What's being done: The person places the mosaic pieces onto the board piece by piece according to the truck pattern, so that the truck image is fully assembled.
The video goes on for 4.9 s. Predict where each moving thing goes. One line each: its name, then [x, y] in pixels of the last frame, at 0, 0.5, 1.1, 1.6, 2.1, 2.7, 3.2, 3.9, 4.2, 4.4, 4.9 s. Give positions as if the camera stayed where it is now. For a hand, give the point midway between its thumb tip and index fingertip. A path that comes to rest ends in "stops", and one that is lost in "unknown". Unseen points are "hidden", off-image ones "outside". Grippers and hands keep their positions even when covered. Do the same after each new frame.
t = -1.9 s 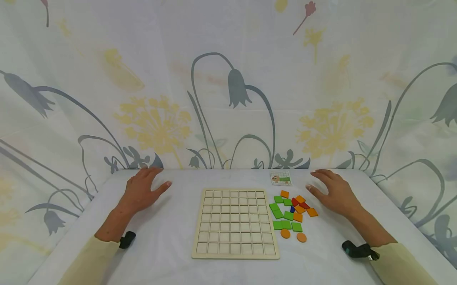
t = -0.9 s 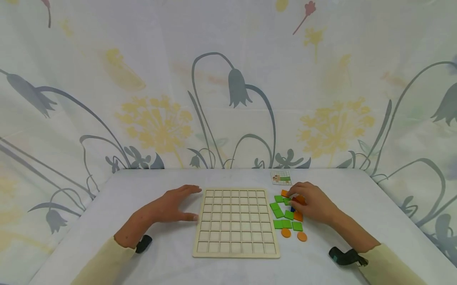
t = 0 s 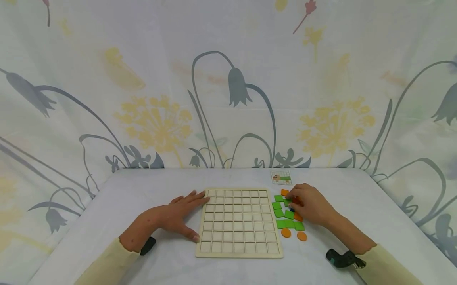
green square tile: [288, 202] [285, 200] [268, 224] stops
green square tile: [289, 215] [289, 215] [289, 215] [289, 215] [289, 215] [289, 215] [288, 213] [270, 212] [268, 213] stops
right hand: [287, 202] [285, 202] [269, 219] [270, 221] [273, 216] [285, 209] [288, 213] [273, 210] [270, 212] [269, 213] [278, 210]

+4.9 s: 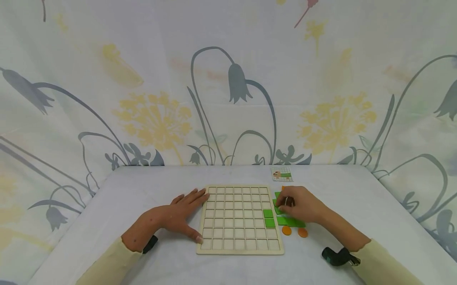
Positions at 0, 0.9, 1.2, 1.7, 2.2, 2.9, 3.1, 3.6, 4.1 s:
green square tile: [279, 211] [273, 207] [262, 215] [259, 223] stops
green square tile: [276, 203] [276, 203] [276, 203] [276, 203] [276, 203] [279, 206] [276, 201] [258, 208] [258, 213]
right hand: [279, 207] [276, 207] [265, 212] [262, 219] [272, 204] [279, 205] [277, 200] [260, 206] [265, 197]

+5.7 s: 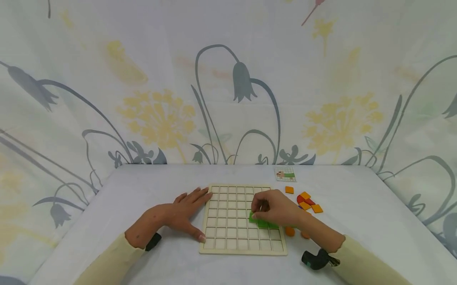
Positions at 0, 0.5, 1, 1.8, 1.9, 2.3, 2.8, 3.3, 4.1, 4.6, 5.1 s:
green square tile: hidden hidden hidden [285, 219] [285, 218] [282, 216] [259, 206] [251, 211] stops
right hand: [254, 214] [252, 216] [261, 213] [287, 218] [287, 217] [285, 212] [262, 204] [254, 208] [272, 207] [295, 221] [291, 216]

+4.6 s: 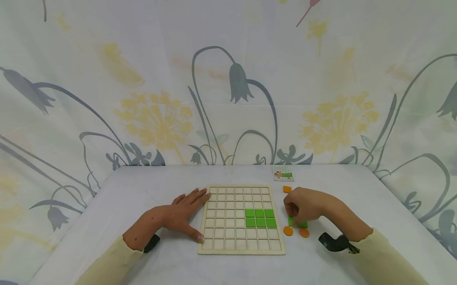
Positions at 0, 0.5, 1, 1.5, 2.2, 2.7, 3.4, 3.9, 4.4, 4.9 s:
green square tile: [293, 222] [289, 219] [261, 210] [244, 217] [240, 223] stops
green square tile: [303, 224] [303, 224] [303, 224] [303, 224] [303, 224] [303, 224] [303, 224] [301, 223] [298, 222] [286, 219]
right hand: [293, 220] [289, 215] [265, 208] [246, 213] [242, 219] [243, 222] [273, 212] [302, 222] [299, 222] [287, 216]

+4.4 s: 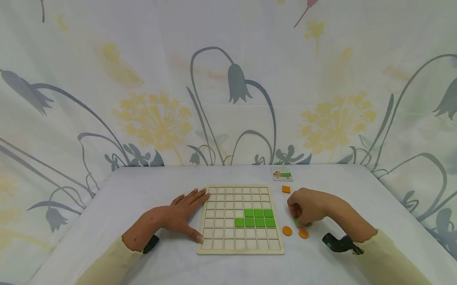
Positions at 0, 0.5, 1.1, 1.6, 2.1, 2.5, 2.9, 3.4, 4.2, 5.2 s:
green square tile: [297, 222] [285, 219] [247, 205] [240, 211] stops
orange square tile: [286, 189] [286, 189] [286, 189] [286, 189] [286, 189] [286, 189] [286, 189] [285, 190] [272, 187] [232, 216]
right hand: [297, 221] [286, 216] [249, 203] [242, 208] [241, 209] [248, 203] [276, 185] [288, 190] [273, 186] [234, 213]

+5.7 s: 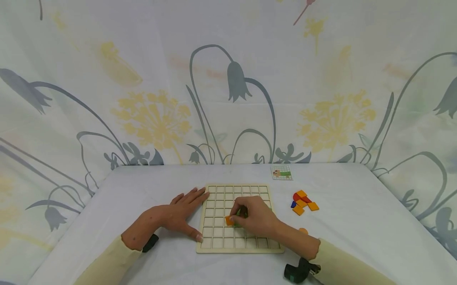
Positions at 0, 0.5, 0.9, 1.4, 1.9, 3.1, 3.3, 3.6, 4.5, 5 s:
orange square tile: [301, 193] [301, 193] [301, 193] [301, 193] [301, 193] [303, 198] [301, 197] [300, 197] [246, 200] [229, 207]
right hand: [232, 217] [233, 218] [232, 218] [232, 219] [242, 206] [301, 197] [300, 198] [298, 197] [247, 197] [231, 204]

